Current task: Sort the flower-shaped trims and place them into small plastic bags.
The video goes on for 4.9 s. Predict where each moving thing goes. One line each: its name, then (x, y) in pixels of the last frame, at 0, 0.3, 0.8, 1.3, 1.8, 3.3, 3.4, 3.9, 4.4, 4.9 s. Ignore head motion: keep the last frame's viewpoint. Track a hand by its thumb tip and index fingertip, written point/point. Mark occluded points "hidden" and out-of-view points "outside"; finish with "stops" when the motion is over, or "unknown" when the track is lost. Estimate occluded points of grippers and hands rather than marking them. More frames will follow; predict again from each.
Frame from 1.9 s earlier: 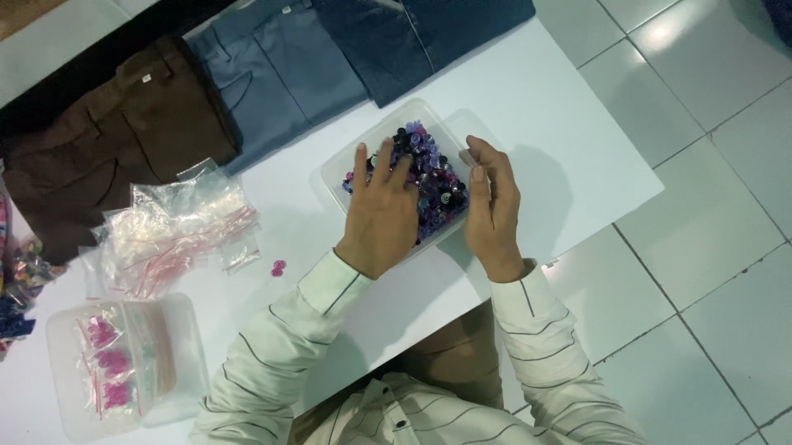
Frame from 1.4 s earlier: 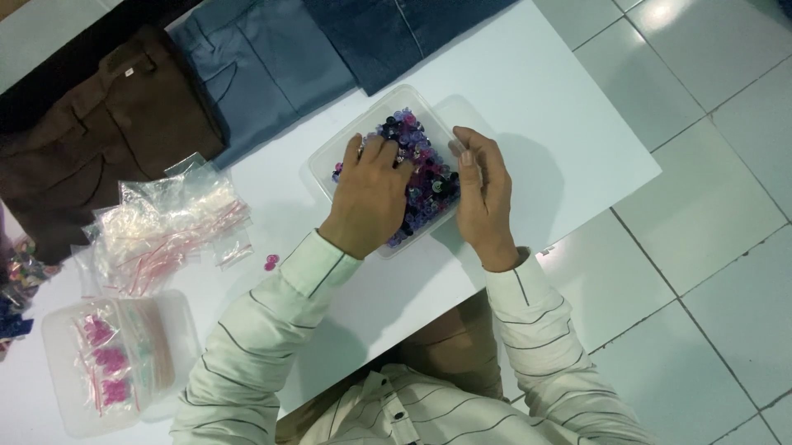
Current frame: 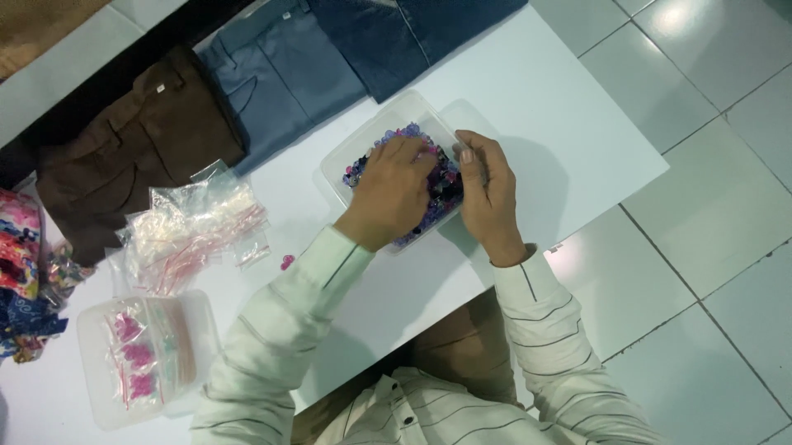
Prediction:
clear tub of mixed purple trims: (398, 171) (395, 172) (399, 177) (368, 182) (371, 189) (376, 185) (377, 185) (400, 176) stops
pink flower trim: hidden hidden hidden hidden hidden hidden hidden (409, 177) (405, 160) (395, 163)
left hand: (420, 181)/(430, 169) (420, 188)/(428, 171) (363, 200)/(377, 184) (347, 230)/(361, 209) (320, 231)/(328, 200) (337, 225)/(351, 211) (341, 222)/(354, 212) (391, 202)/(387, 184) (404, 165)/(409, 159) (385, 185)/(383, 176)
right hand: (468, 151)/(457, 134) (467, 151)/(457, 135) (454, 153)/(460, 130) (394, 205)/(384, 200) (373, 234)/(362, 217) (423, 180)/(410, 167) (425, 185)/(416, 173) (413, 173)/(401, 166) (411, 173)/(397, 157) (422, 176)/(414, 177)

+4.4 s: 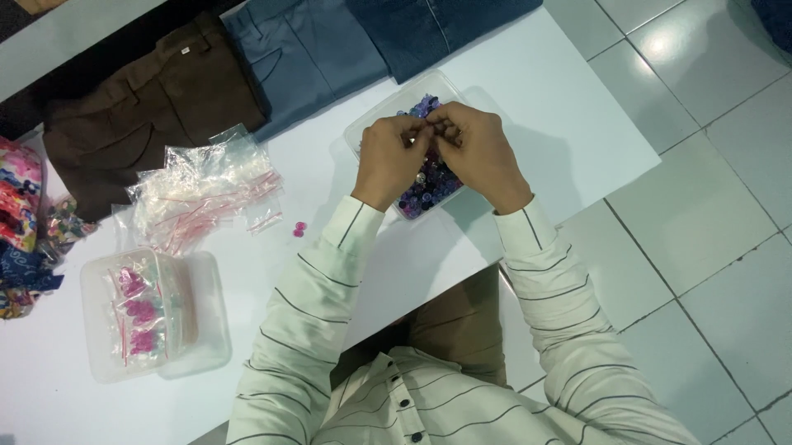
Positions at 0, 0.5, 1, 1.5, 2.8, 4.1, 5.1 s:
pink flower trim: (429, 126) (419, 130) (409, 133) (406, 138) (266, 216) (280, 240) hidden
pink flower trim: hidden hidden (413, 133) (412, 139) (277, 210) (282, 239) hidden
left hand: (428, 131)/(431, 128) (406, 151)/(405, 143) (406, 141)/(410, 128) (406, 147)/(411, 132) (267, 220)/(267, 211) (285, 254)/(277, 235) (299, 261)/(294, 251)
right hand: (435, 138)/(423, 121) (441, 147)/(432, 148) (416, 138)/(403, 128) (411, 140)/(405, 139) (284, 214)/(268, 209) (288, 241)/(273, 235) (306, 237)/(295, 234)

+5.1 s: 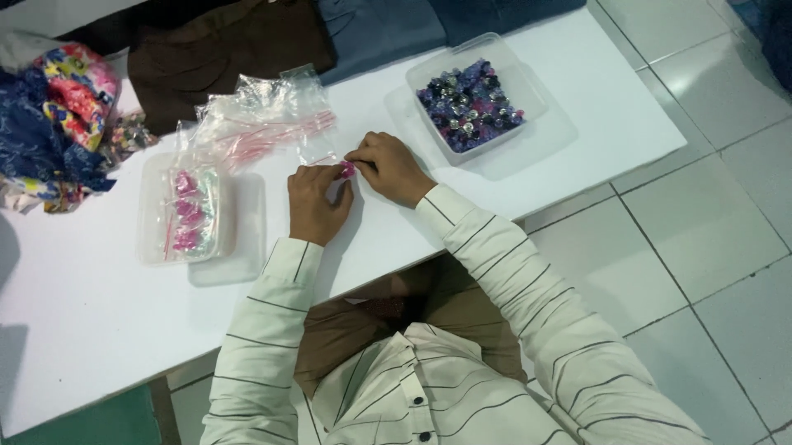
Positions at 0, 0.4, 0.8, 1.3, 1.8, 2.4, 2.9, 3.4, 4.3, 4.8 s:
pink flower trim: hidden hidden hidden hidden hidden hidden (456, 85) (444, 88) (441, 88) (440, 81)
left hand: (346, 184)/(345, 172) (378, 162)/(387, 143) (435, 101)/(456, 93) (426, 103)/(447, 91) (425, 102)/(441, 93) (425, 102)/(439, 96) (443, 104)/(447, 78) (442, 91)/(446, 84) (440, 92)/(444, 83) (440, 89)/(444, 71)
right hand: (356, 162)/(346, 160) (405, 180)/(394, 172) (493, 108)/(470, 115) (494, 90)/(478, 91) (452, 102)/(440, 89) (473, 110)/(468, 101) (458, 87)/(447, 63) (453, 84)/(445, 81) (475, 108)/(468, 106) (447, 81)/(446, 77)

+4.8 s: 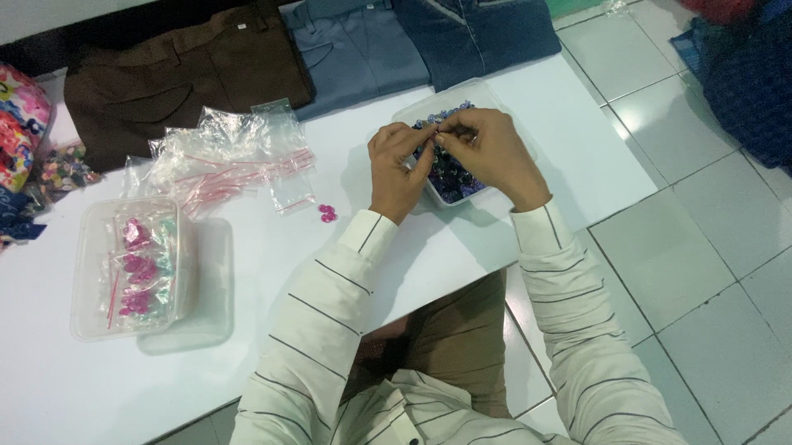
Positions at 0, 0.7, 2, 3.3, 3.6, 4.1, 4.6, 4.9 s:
pink flower trim: (432, 135) (408, 148) (321, 225) (317, 210) hidden hidden hidden hidden
pink flower trim: (438, 133) (414, 144) (328, 224) (322, 212) hidden hidden hidden hidden
left hand: (431, 143)/(437, 125) (409, 154)/(408, 136) (318, 235)/(319, 227) (305, 226)/(310, 208) (309, 229)/(315, 219) (311, 236)/(311, 223) (318, 263)/(320, 245) (354, 299)/(343, 266)
right hand: (440, 136)/(438, 132) (412, 145)/(407, 140) (332, 230)/(332, 222) (333, 208)/(325, 205) (333, 216)/(325, 213) (338, 220)/(330, 214) (352, 243)/(347, 227) (367, 289)/(360, 263)

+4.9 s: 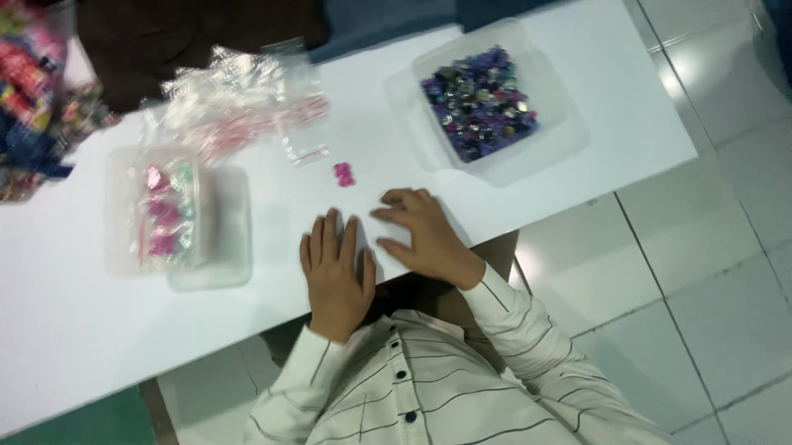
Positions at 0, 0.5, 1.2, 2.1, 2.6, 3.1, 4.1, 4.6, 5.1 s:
clear tub of mixed purple trims: (483, 95) (483, 95) (483, 95) (493, 73) (489, 78) (489, 88) stops
pink flower trim: hidden hidden hidden hidden hidden (490, 71) (454, 89) (458, 93) (461, 97)
left hand: (365, 251)/(356, 219) (475, 181)/(487, 160) (476, 111)/(480, 120) (452, 98)/(447, 55) (442, 101)/(445, 63) (456, 107)/(455, 81) (444, 101)/(458, 81) (459, 101)/(460, 77) (461, 101)/(463, 89)
right hand: (378, 243)/(372, 216) (524, 162)/(529, 135) (505, 151)/(516, 124) (521, 126)/(523, 104) (490, 112)/(482, 108) (486, 72)/(488, 72) (466, 88)/(460, 77) (476, 93)/(474, 108) (485, 90)/(483, 92)

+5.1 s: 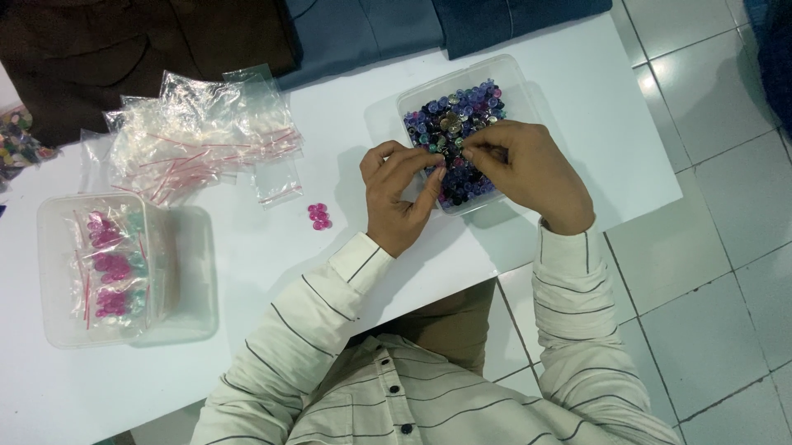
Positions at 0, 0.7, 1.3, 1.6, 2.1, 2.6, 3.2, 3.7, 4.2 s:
small clear zip bag: (277, 179) (277, 179) (277, 179) (277, 179) (277, 179) (277, 179) (273, 170) (272, 163) (284, 173)
pink flower trim: (442, 163) (430, 169) (332, 216) (291, 235) (296, 241) hidden hidden hidden hidden
pink flower trim: (465, 148) (448, 145) (372, 202) (323, 221) (318, 234) hidden hidden hidden hidden
left hand: (441, 167)/(444, 156) (433, 173)/(433, 165) (334, 221)/(328, 212) (292, 241)/(289, 237) (301, 251)/(292, 221) (305, 244)/(303, 224) (262, 207)/(261, 199) (245, 175)/(246, 176) (266, 166)/(262, 168)
right hand: (468, 150)/(465, 149) (450, 149)/(449, 144) (373, 205)/(367, 199) (330, 227)/(322, 221) (324, 251)/(310, 211) (316, 247)/(302, 218) (302, 203)/(296, 177) (268, 155)/(269, 156) (265, 156)/(268, 166)

